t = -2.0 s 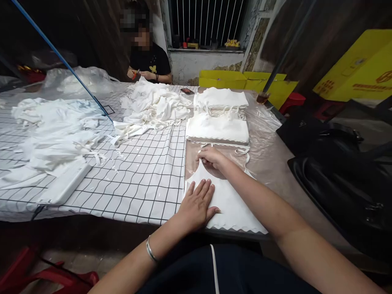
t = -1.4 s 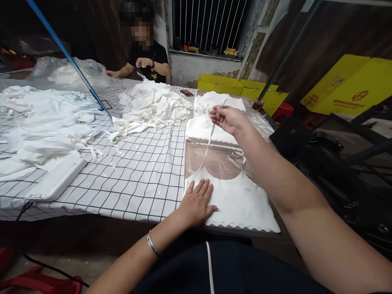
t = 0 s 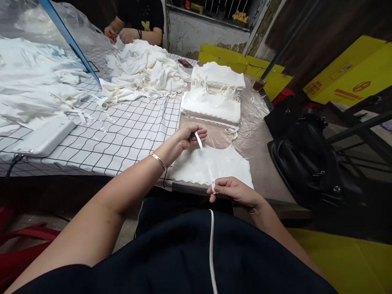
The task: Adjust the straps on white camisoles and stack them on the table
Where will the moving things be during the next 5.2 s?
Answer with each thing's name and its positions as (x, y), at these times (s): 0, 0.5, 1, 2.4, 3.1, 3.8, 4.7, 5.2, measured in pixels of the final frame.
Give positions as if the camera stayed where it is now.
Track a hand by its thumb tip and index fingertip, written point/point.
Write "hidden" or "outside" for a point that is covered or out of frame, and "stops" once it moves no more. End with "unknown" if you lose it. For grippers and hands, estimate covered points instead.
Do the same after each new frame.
left hand: (198, 128)/(203, 128) (195, 132)/(197, 136) (200, 159)/(197, 155) (202, 157)/(196, 159) (202, 197)/(204, 174) stops
right hand: (212, 187)/(207, 191) (211, 153)/(212, 154) (224, 116)/(229, 118) (200, 154)/(205, 150) (189, 122)/(188, 122) (195, 114)/(201, 117) (197, 110)/(202, 111) (184, 124)/(190, 121)

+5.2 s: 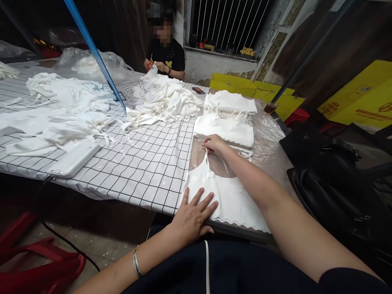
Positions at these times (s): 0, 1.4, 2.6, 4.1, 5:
left hand: (213, 231)/(218, 203) (254, 150)/(260, 150) (284, 155)/(298, 132) (283, 155)/(288, 155) (246, 166)/(248, 158)
right hand: (197, 147)/(203, 144) (222, 210)/(221, 190) (291, 141)/(284, 144) (286, 166)/(272, 167) (268, 172)/(260, 171)

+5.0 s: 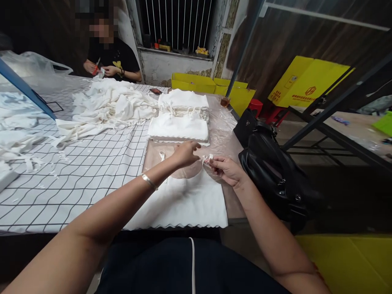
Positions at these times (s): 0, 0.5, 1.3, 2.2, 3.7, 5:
white camisole: (181, 201) (182, 206) (182, 209) (176, 201) (180, 116) (180, 126)
left hand: (198, 159)/(200, 151) (197, 194)/(194, 187) (201, 191)/(197, 193) (207, 241)/(212, 210) (137, 100)/(134, 93) (127, 110)/(123, 110)
right hand: (208, 161)/(206, 162) (200, 177)/(204, 178) (203, 187)/(207, 189) (202, 153)/(203, 147) (219, 105)/(228, 109) (197, 141)/(198, 128)

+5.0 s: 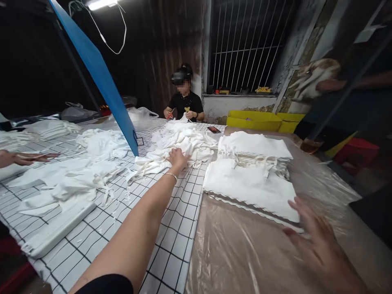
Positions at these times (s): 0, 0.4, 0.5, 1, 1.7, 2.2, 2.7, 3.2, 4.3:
white camisole: (181, 149) (180, 130) (176, 126) outside outside outside outside hidden hidden
left hand: (188, 152)/(184, 151) (170, 88)/(169, 100) (169, 71)/(165, 85) unknown
right hand: (287, 228)/(288, 202) outside/(342, 279) outside/(339, 287) unknown

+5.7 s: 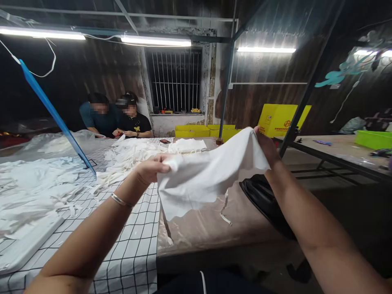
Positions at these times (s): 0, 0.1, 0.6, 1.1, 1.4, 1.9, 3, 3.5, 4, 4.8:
white camisole: (211, 173) (215, 170) (201, 193) (199, 203) (200, 190) (197, 139) (201, 222) (202, 226) (199, 215) (201, 218)
left hand: (172, 162)/(177, 168) (177, 180)/(176, 180) (171, 185)/(170, 181) (170, 218)/(171, 221) (165, 179)/(167, 180) (168, 131)/(166, 133) (175, 195)/(174, 199) (193, 229)/(187, 213) (195, 228)/(188, 212) (185, 195)/(190, 194)

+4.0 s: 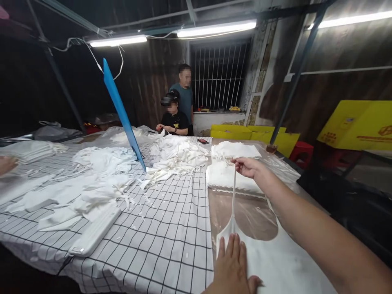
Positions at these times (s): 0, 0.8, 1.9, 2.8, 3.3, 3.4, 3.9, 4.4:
white camisole: (273, 263) (292, 282) (269, 282) (275, 286) (277, 289) (277, 289) (273, 281) (266, 278)
left hand: (264, 279)/(245, 243) (253, 227)/(262, 230) (247, 254)/(246, 251) (252, 255)/(248, 261) (252, 254)/(247, 262) (252, 254)/(247, 262) (259, 293)/(255, 261) outside/(252, 279)
right hand: (232, 161)/(233, 160) (272, 268)/(255, 264) (263, 233)/(263, 228) (249, 247)/(256, 240) (247, 248)/(256, 244) (249, 249)/(257, 245) (245, 218)/(245, 217) (219, 200)/(226, 203)

